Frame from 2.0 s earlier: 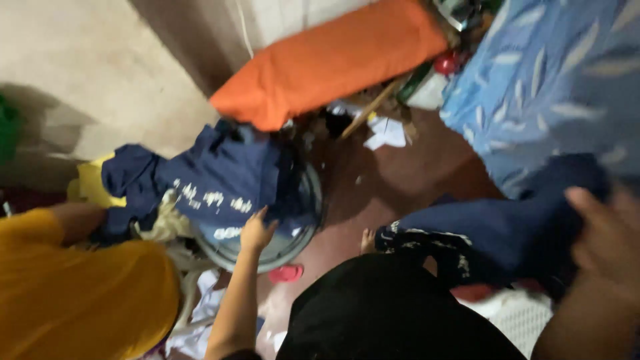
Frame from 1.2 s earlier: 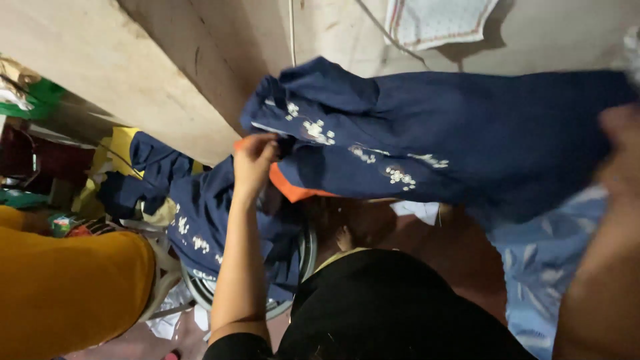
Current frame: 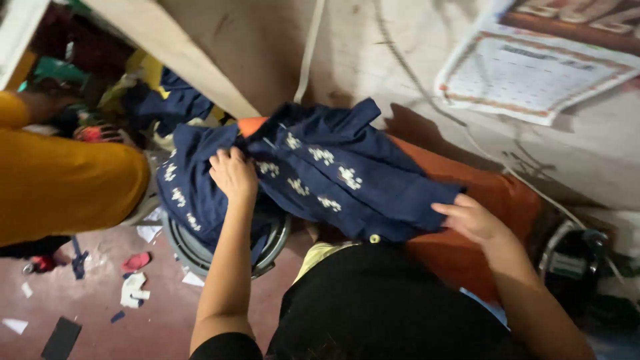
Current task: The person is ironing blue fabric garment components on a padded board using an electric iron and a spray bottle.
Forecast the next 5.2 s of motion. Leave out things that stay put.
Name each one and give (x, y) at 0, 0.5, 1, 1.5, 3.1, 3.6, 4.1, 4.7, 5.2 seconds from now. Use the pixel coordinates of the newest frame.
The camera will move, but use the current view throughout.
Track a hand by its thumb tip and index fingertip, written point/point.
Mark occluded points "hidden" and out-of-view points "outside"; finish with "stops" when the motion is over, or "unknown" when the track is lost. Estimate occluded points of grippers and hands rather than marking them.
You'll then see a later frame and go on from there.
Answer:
navy shirt with white floral embroidery: (340, 172) (283, 164) (125, 99) (292, 140) (339, 145) (350, 153) (366, 154) (358, 173) (356, 170)
left hand: (253, 165)/(240, 159) (239, 172)/(241, 168) (178, 139)/(131, 126) (294, 166)/(289, 166) (360, 216)/(355, 203) (390, 222)/(391, 225) (281, 121)/(275, 125) (281, 108)/(269, 114) (260, 136)/(262, 136)
right hand: (431, 204)/(422, 190) (245, 122)/(248, 118) (105, 17)/(106, 41) (329, 101)/(329, 104) unknown

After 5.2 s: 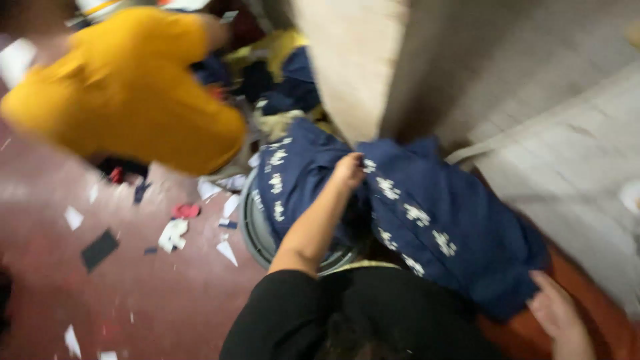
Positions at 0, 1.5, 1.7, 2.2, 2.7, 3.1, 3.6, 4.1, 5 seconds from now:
left hand: (363, 153)/(364, 154) (369, 165)/(362, 170) (368, 164)/(362, 169) (371, 165)/(365, 176) (385, 192)/(360, 169) (419, 225)/(414, 191) (440, 246)/(434, 208) (390, 196)/(367, 181) (356, 190)/(360, 194)
right hand: (530, 271)/(522, 265) (539, 304)/(552, 303) (521, 279)/(557, 263) (487, 262)/(527, 248) (486, 280)/(521, 265) (503, 287)/(533, 273) outside unknown

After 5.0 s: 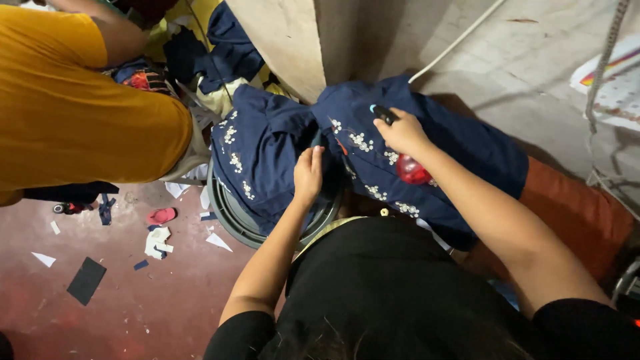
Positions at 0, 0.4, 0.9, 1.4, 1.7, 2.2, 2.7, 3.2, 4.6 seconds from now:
red spray bottle with black nozzle: (409, 162) (428, 197) (476, 214) (430, 161) (493, 217) (531, 229) (545, 286) (536, 232) (541, 239)
left hand: (317, 146)/(323, 149) (317, 144)/(324, 147) (305, 158)/(311, 161) (284, 191)/(289, 190) (314, 174)/(315, 171) (411, 181)/(413, 177) (429, 218)/(443, 183) (426, 220)/(424, 180) (373, 224)/(348, 198)
right hand: (376, 121)/(383, 120) (389, 161)/(396, 151) (432, 174)/(435, 176) (385, 131)/(389, 141) (447, 184)/(448, 183) (514, 181)/(516, 181) (503, 239)/(507, 241) (500, 187)/(502, 187) (517, 185)/(517, 200)

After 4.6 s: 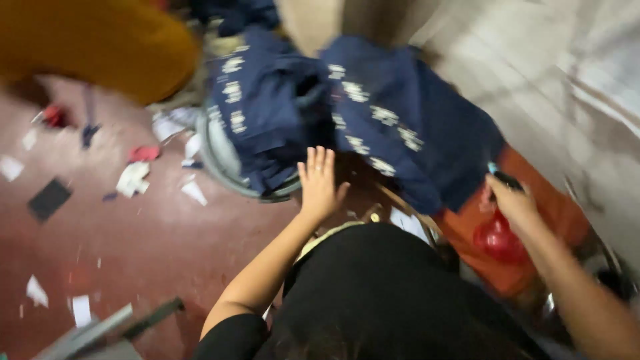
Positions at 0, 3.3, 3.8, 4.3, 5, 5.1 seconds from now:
black and teal electric iron: (591, 290) (591, 290) (591, 290) (591, 290) (579, 285) (583, 292)

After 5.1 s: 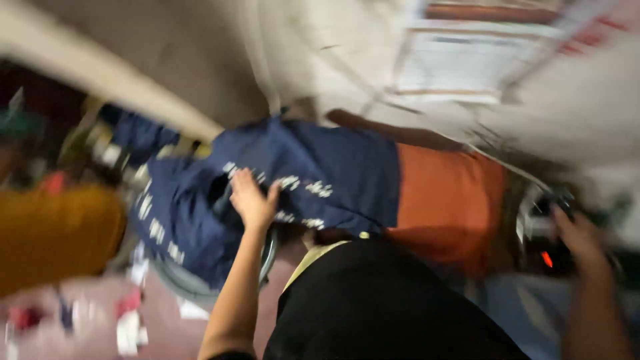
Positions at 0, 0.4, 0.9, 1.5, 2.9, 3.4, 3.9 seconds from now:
black and teal electric iron: (545, 232) (471, 207) (265, 172) (269, 170) (257, 155) (261, 156) (264, 158)
left hand: (275, 184)/(244, 171) (277, 183)/(243, 171) (228, 155)/(231, 163) (241, 160)/(244, 167) (250, 161)/(254, 158) (253, 156)/(257, 169) (250, 157)/(259, 168)
right hand: (552, 204)/(553, 232) (458, 189)/(463, 187) (246, 168)/(266, 161) (241, 156)/(266, 156) (231, 138)/(254, 145) unknown

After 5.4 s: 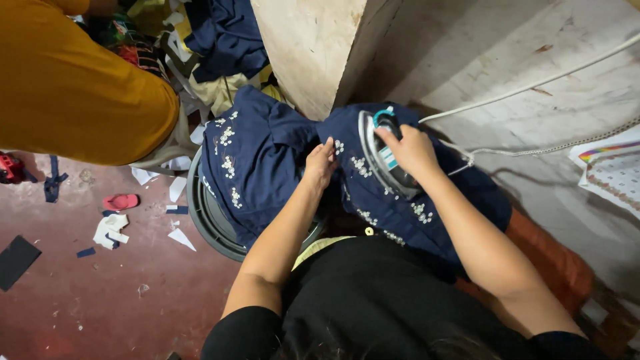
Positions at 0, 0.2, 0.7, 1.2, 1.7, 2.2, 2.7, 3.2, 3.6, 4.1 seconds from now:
black and teal electric iron: (386, 150) (378, 174) (380, 144) (377, 150) (373, 143) (355, 135) (363, 144) (386, 162) (388, 183) (371, 162)
left hand: (333, 140)/(332, 147) (332, 137)/(330, 143) (335, 130)/(333, 135) (327, 135)/(321, 140) (329, 120)/(335, 119) (327, 126)/(331, 130) (318, 116)/(324, 114) (331, 117)/(337, 113) (321, 155)/(306, 148) (334, 169)/(335, 173)
right hand: (374, 131)/(393, 145) (366, 163)/(386, 171) (373, 124)/(394, 138) (365, 132)/(386, 148) (364, 125)/(383, 137) (343, 118)/(362, 129) (352, 126)/(369, 137) (378, 142)/(391, 156) (379, 173)/(393, 178) (359, 154)/(379, 161)

